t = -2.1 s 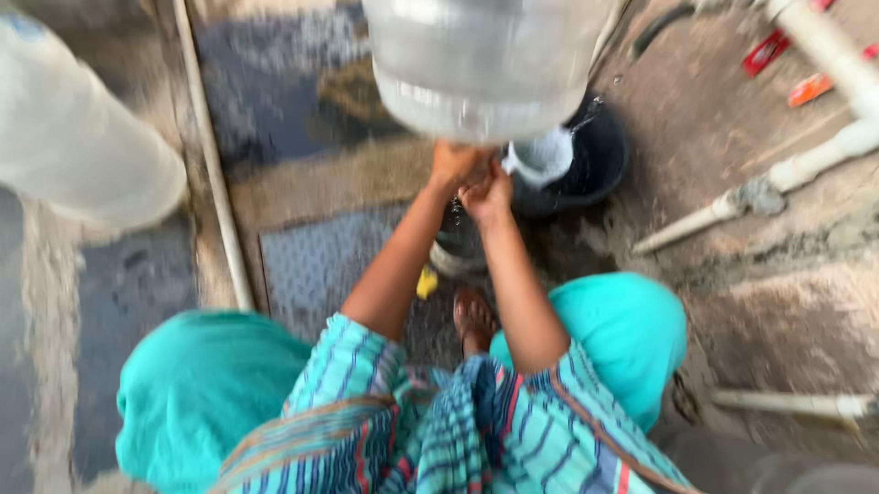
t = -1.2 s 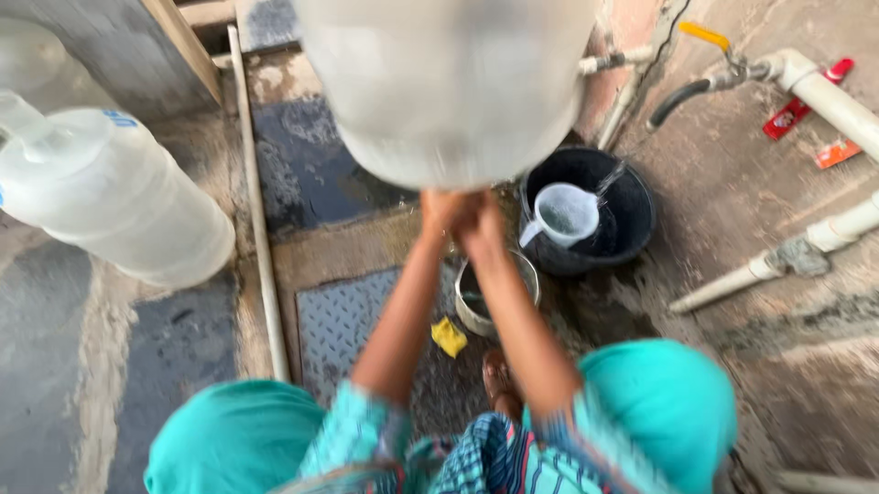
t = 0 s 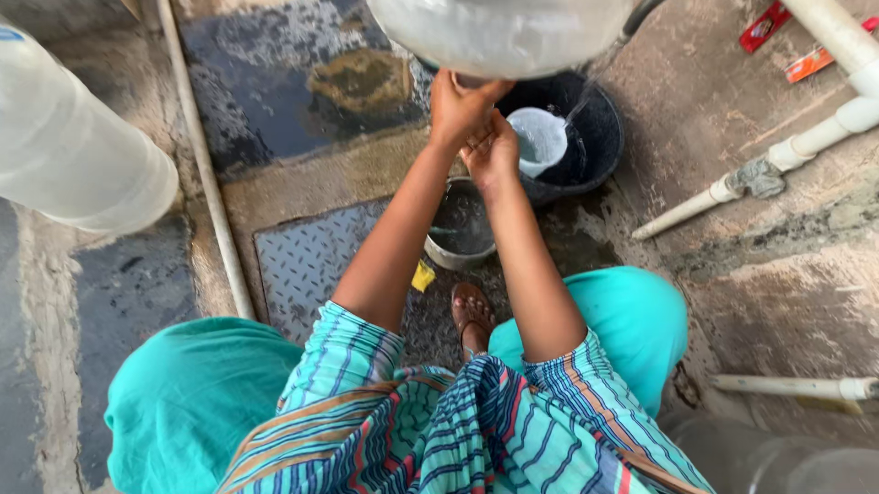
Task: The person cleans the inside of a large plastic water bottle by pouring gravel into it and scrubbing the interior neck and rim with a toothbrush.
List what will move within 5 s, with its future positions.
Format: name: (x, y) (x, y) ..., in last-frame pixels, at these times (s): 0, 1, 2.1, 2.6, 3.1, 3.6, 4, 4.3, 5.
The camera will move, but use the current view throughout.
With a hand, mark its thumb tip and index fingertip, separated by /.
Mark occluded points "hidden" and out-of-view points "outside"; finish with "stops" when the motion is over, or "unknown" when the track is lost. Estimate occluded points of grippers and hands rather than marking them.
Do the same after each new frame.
large clear plastic water bottle: (497, 30) (324, 125) (325, 130) (343, 141) (346, 137) (345, 137) (345, 133) (341, 132) (333, 129)
white plastic measuring jug: (537, 140) (537, 140) (539, 132) (498, 49) (355, 27) (387, 28) (393, 42) (420, 54) (526, 129)
left hand: (506, 84)/(474, 68) (312, 74)/(390, 91) (287, 98)/(298, 103) (353, 109)/(295, 69) (364, 120)/(307, 80) (367, 118)/(305, 77) (369, 116)/(307, 75) (364, 119)/(303, 73) (345, 121)/(287, 81)

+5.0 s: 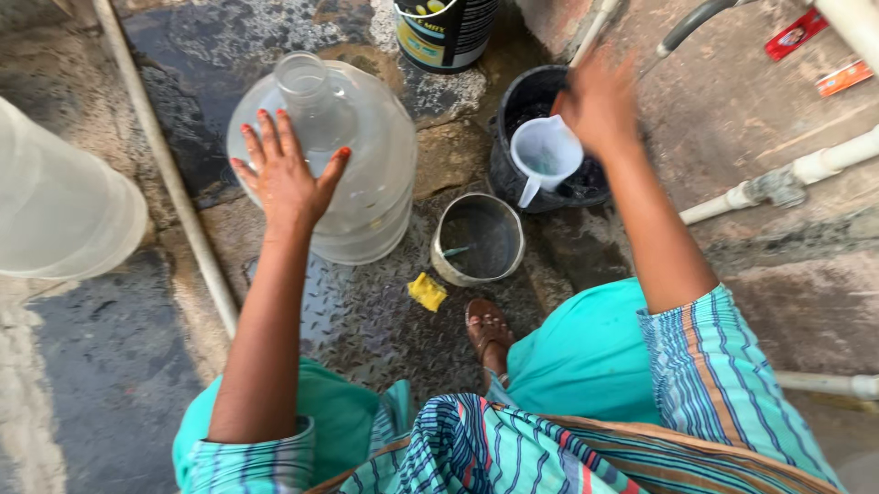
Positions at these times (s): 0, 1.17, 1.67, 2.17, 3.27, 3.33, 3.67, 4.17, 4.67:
large clear plastic water bottle: (334, 162) (374, 133) (276, 114) (316, 126) (323, 143) (344, 169) (321, 101) (331, 172) (341, 105)
left hand: (348, 154)/(276, 111) (216, 221)/(230, 216) (120, 222)/(146, 202) (66, 159)/(88, 174) (178, 171)/(125, 190) (198, 173)/(154, 205) (32, 170)/(68, 172) (193, 175)/(153, 203) (18, 195)/outside

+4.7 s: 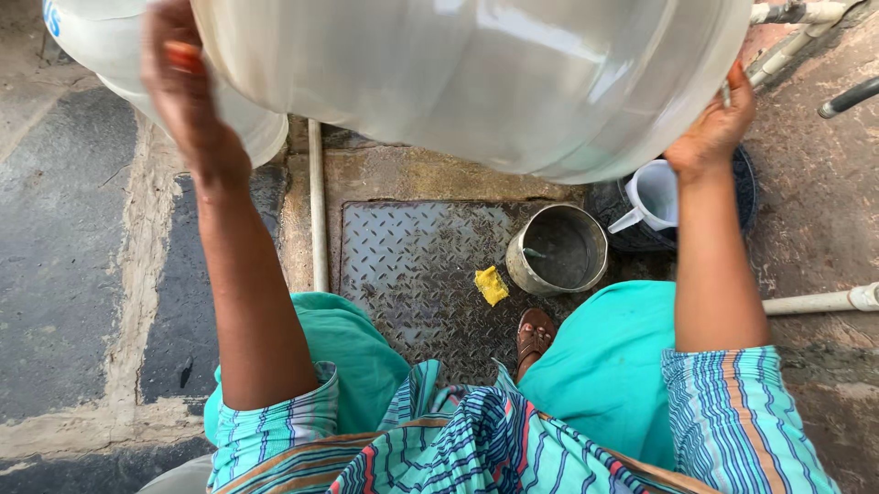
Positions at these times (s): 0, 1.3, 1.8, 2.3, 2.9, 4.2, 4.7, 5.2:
large clear plastic water bottle: (481, 75) (444, 163) (460, 74) (453, 186) (440, 95) (593, 92) (647, 148) (651, 101)
left hand: (224, 63)/outside (344, 112)/(297, 121) (269, 45)/(221, 15) (354, 120)/(308, 141) (286, 69)/(253, 28) unknown
right hand: (727, 79)/(688, 53) (623, 148)/(605, 193) (739, 65)/(693, 59) (620, 151)/(611, 185) (665, 96)/(634, 102) (529, 134)/(502, 120) (532, 178)/(509, 163) (568, 130)/(547, 118)

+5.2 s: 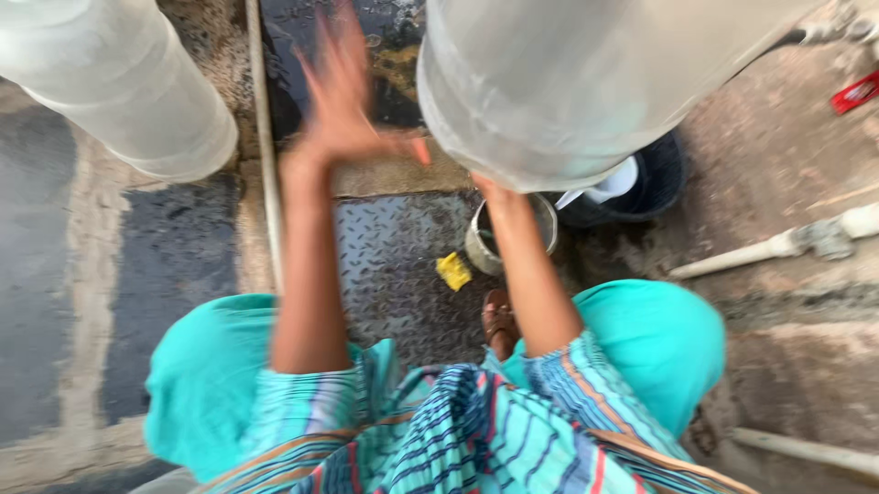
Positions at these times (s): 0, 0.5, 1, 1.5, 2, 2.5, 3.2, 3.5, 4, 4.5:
large clear plastic water bottle: (577, 80) (576, 91) (573, 90) (565, 8) outside outside outside outside (267, 37) (514, 22)
left hand: (446, 189)/(390, 77) (569, 154)/(559, 132) (537, 139)/(534, 121) (421, 76)/(466, 83) (363, 82)/(398, 84) (356, 93)/(382, 94) (328, 91)/(360, 86) (287, 71)/(321, 71) (68, 41)/(77, 9) (159, 21)/outside
right hand: (506, 112)/(486, 103) (568, 163)/(554, 154) (518, 162)/(529, 133) (459, 66)/(459, 42) (387, 88)/(395, 63) (363, 109)/(370, 91) (372, 83)/(379, 65) (393, 83)/(397, 68) (373, 130)/(378, 99) (441, 71)/(446, 54)

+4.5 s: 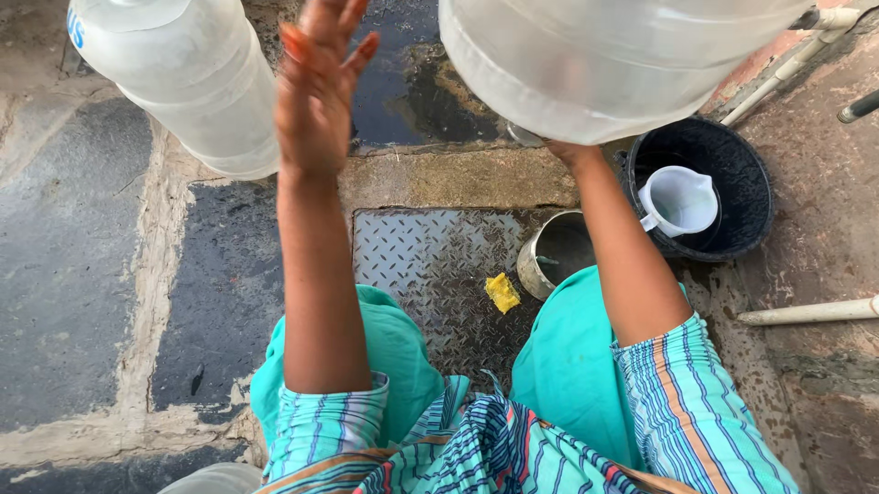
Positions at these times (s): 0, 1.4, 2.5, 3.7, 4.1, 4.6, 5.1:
large clear plastic water bottle: (611, 62) (450, 74) (611, 71) hidden (403, 97) (441, 98) (482, 98)
left hand: (287, 53)/outside (285, 63)/(289, 5) (371, 78)/(378, 27) (219, 72)/(295, 44) (209, 61)/(266, 16) (269, 37)/outside (277, 50)/(308, 10)
right hand: (526, 104)/(532, 86) (485, 123)/(511, 83) (524, 94)/(543, 70) unknown

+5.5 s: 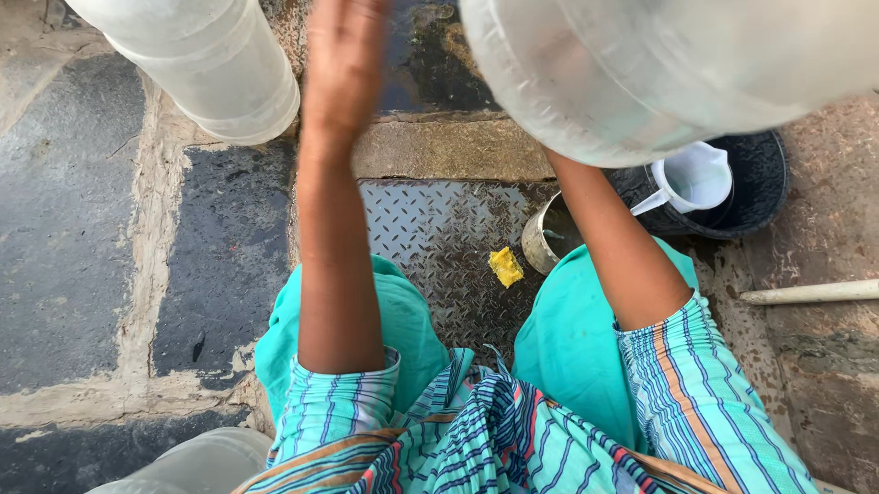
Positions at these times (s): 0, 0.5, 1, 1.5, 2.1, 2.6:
large clear plastic water bottle: (469, 68) (438, 67) (451, 63) (466, 59) (583, 56) (528, 36)
left hand: outside (237, 23)/outside (345, 11)/outside (253, 34)/outside (260, 16)/outside (281, 36)/outside

